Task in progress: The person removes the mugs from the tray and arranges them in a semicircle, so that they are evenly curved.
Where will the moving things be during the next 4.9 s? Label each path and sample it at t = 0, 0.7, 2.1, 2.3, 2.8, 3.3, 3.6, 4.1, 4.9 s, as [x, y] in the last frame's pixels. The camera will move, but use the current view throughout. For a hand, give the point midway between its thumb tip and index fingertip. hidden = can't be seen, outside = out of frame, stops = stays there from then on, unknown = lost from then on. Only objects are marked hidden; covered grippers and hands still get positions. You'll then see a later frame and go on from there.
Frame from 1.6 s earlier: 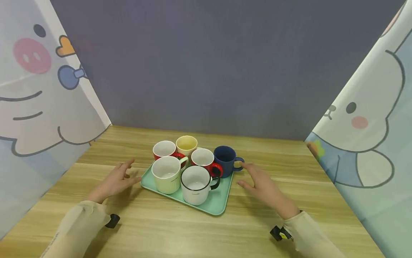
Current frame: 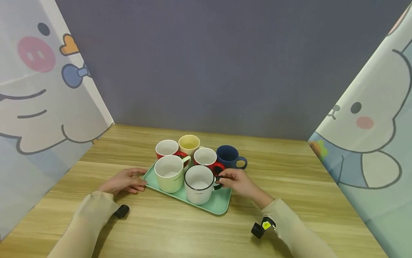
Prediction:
white mug with black rim and handle: [200, 185] [212, 179] [256, 170] [256, 175] [258, 181] stops
right hand: [219, 184] [234, 178] [280, 173] [279, 178] [281, 183] [280, 185] [281, 184] [279, 177] [252, 154]

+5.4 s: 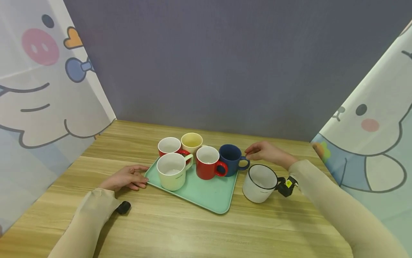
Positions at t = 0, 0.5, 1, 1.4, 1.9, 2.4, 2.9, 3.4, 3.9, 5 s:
dark blue mug: [230, 159] [230, 159] [230, 159] [234, 151] [249, 144] [262, 148] [269, 156] [273, 163] stops
right hand: [247, 157] [243, 164] [243, 164] [249, 156] [265, 150] [279, 156] [286, 165] [290, 172] [287, 176] [290, 166]

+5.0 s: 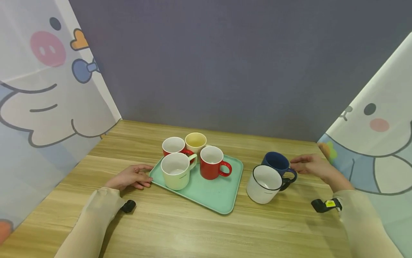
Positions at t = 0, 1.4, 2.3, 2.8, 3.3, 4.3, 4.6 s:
red mug with white interior: [211, 163] [211, 163] [211, 162] [211, 163] [215, 162] [243, 140] [251, 136]
right hand: [295, 166] [242, 161] [224, 170] [224, 170] [229, 168] [259, 149] [267, 146]

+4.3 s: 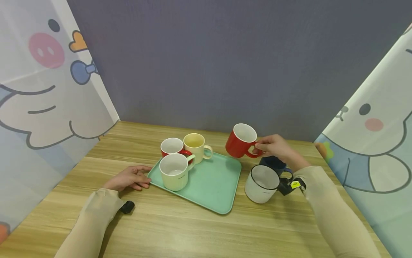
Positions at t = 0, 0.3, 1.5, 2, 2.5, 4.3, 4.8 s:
red mug with white interior: [241, 140] [249, 137] [285, 141] [290, 153] [292, 161] stops
right hand: [256, 149] [265, 145] [299, 153] [305, 163] [307, 173] [313, 164] [299, 155]

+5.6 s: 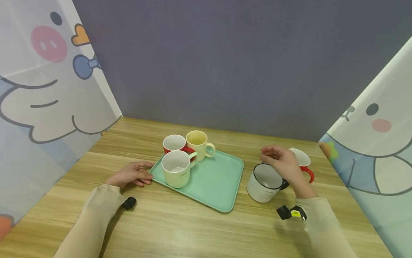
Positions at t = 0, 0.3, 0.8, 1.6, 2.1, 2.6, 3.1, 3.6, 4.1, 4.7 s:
large pale green mug: [176, 169] [176, 169] [176, 169] [176, 169] [177, 169] [178, 170] [179, 170] [191, 165] [212, 152] [240, 141]
right hand: [263, 155] [249, 154] [222, 159] [197, 159] [194, 159] [195, 165] [196, 168] [209, 163] [232, 153] [263, 143]

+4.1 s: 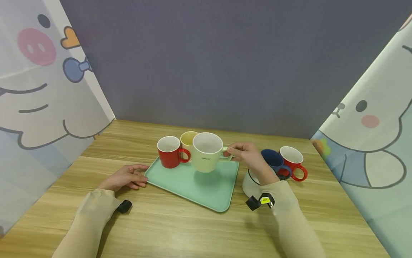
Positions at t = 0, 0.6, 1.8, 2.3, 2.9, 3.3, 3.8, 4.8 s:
large pale green mug: [207, 152] [235, 141] [307, 134] [326, 145] [320, 161] [315, 168] [313, 171] [310, 174]
right hand: [226, 152] [257, 142] [333, 144] [350, 158] [343, 173] [339, 179] [337, 183] [339, 162]

